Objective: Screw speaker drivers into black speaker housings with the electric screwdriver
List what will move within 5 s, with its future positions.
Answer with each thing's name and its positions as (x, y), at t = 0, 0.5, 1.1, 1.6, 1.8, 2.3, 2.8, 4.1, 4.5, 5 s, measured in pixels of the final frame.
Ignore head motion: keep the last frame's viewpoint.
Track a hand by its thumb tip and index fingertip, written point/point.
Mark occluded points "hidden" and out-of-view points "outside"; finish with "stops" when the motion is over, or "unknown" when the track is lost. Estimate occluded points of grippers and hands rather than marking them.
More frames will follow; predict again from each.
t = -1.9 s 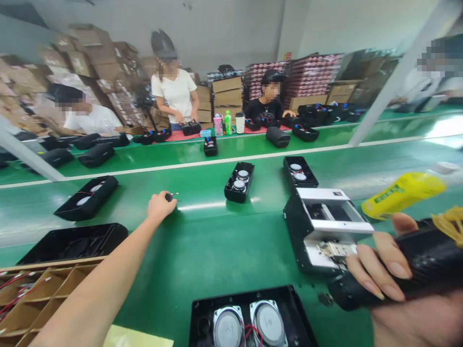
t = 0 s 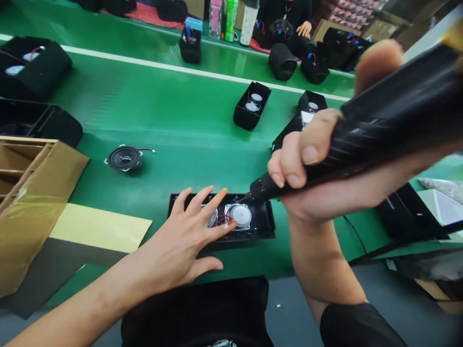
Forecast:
black electric screwdriver with yellow cord: (376, 125) (293, 123) (290, 130) (278, 132) (274, 139) (269, 139) outside (405, 121) (293, 126) (281, 128)
black speaker housing with two drivers: (223, 218) (230, 215) (232, 214) (233, 214) (232, 213) (229, 216) (212, 219) (228, 217) stops
left hand: (224, 264)/(235, 225) (219, 253)/(232, 222) (219, 249)/(234, 221) (219, 248)/(235, 221) (219, 240)/(234, 221) (218, 238)/(233, 222) (217, 238)/(232, 225) (210, 223)/(215, 204) (213, 223)/(217, 205) (212, 220)/(218, 205)

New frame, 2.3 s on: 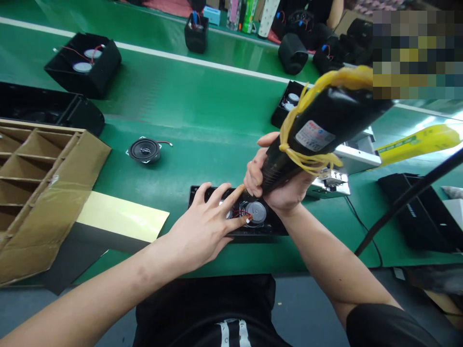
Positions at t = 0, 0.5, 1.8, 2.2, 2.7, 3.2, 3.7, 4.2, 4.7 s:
black electric screwdriver with yellow cord: (311, 137) hidden outside (340, 124) (323, 126) (292, 140) (279, 145) outside outside
left hand: (234, 234)/(249, 219) (232, 234)/(248, 222) (225, 218)/(231, 200) (229, 219)/(233, 202) (228, 216)/(234, 201) (225, 214)/(233, 201) (222, 213)/(231, 202) (214, 212)/(226, 196) (210, 230)/(227, 210)

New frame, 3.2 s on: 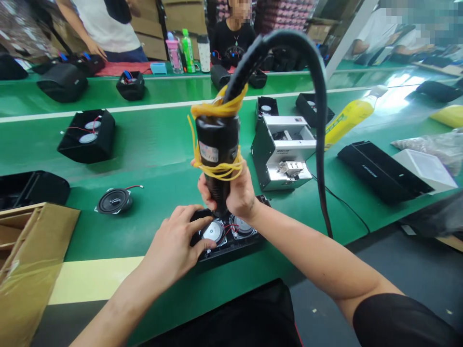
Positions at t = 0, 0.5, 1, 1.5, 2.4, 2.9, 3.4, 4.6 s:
black electric screwdriver with yellow cord: (218, 159) (212, 165) (450, 67) (395, 92) (198, 121) (182, 142) (172, 151) (164, 171)
left hand: (209, 236)/(213, 221) (205, 236)/(212, 223) (195, 239)/(204, 218) (197, 258)/(207, 232) (209, 240)/(190, 206) (209, 238)/(192, 219) (208, 237)/(191, 221) (202, 237)/(190, 221)
right hand: (241, 165)/(209, 190) (229, 170)/(207, 199) outside/(383, 70) (448, 87)/(352, 94) unknown

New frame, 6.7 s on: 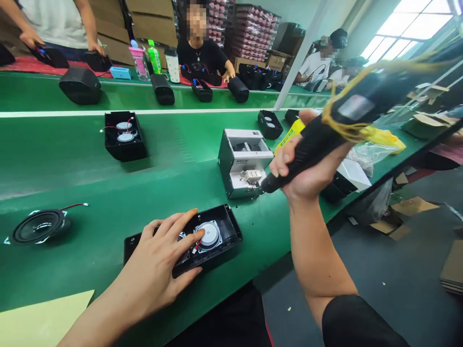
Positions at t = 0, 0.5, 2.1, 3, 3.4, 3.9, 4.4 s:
black electric screwdriver with yellow cord: (333, 130) (272, 203) (264, 215) (331, 116) (309, 118) (319, 130) (260, 221)
left hand: (192, 259)/(203, 235) (196, 262)/(203, 238) (198, 264)/(204, 238) (199, 248)/(207, 239) (184, 238)/(200, 239) (193, 271)/(205, 233) (190, 268)/(205, 234)
right hand: (377, 128)/(302, 112) (281, 201)/(261, 199) (251, 230)/(239, 206) (365, 117)/(303, 114) (334, 122)/(285, 116) (354, 129)/(293, 120) (301, 224)/(261, 171)

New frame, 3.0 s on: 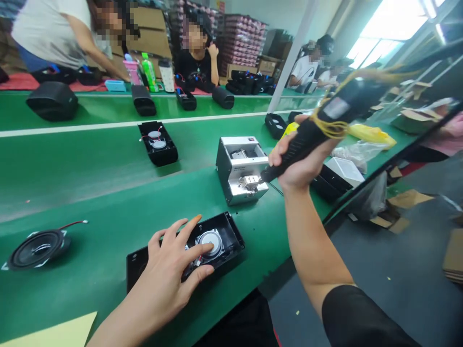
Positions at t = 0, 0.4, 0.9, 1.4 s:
black electric screwdriver with yellow cord: (322, 125) (302, 127) (312, 139) (261, 237)
left hand: (202, 259)/(210, 249) (187, 249)/(202, 249) (198, 283)/(208, 242) (195, 280)/(208, 244)
right hand: (354, 126)/(295, 123) (325, 131)/(278, 125) (344, 139)/(286, 130) (300, 243)/(260, 190)

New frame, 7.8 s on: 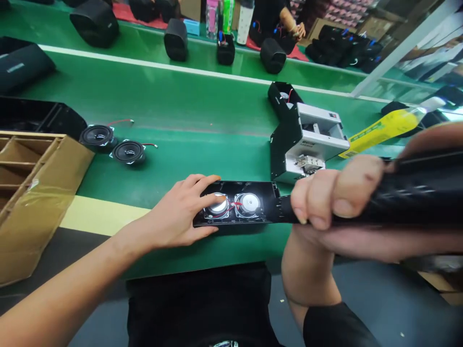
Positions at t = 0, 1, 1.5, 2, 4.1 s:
black electric screwdriver with yellow cord: (398, 193) (306, 182) (295, 197) (319, 187) (223, 163)
black speaker housing with two drivers: (234, 203) (228, 204) (228, 205) (229, 203) (223, 204)

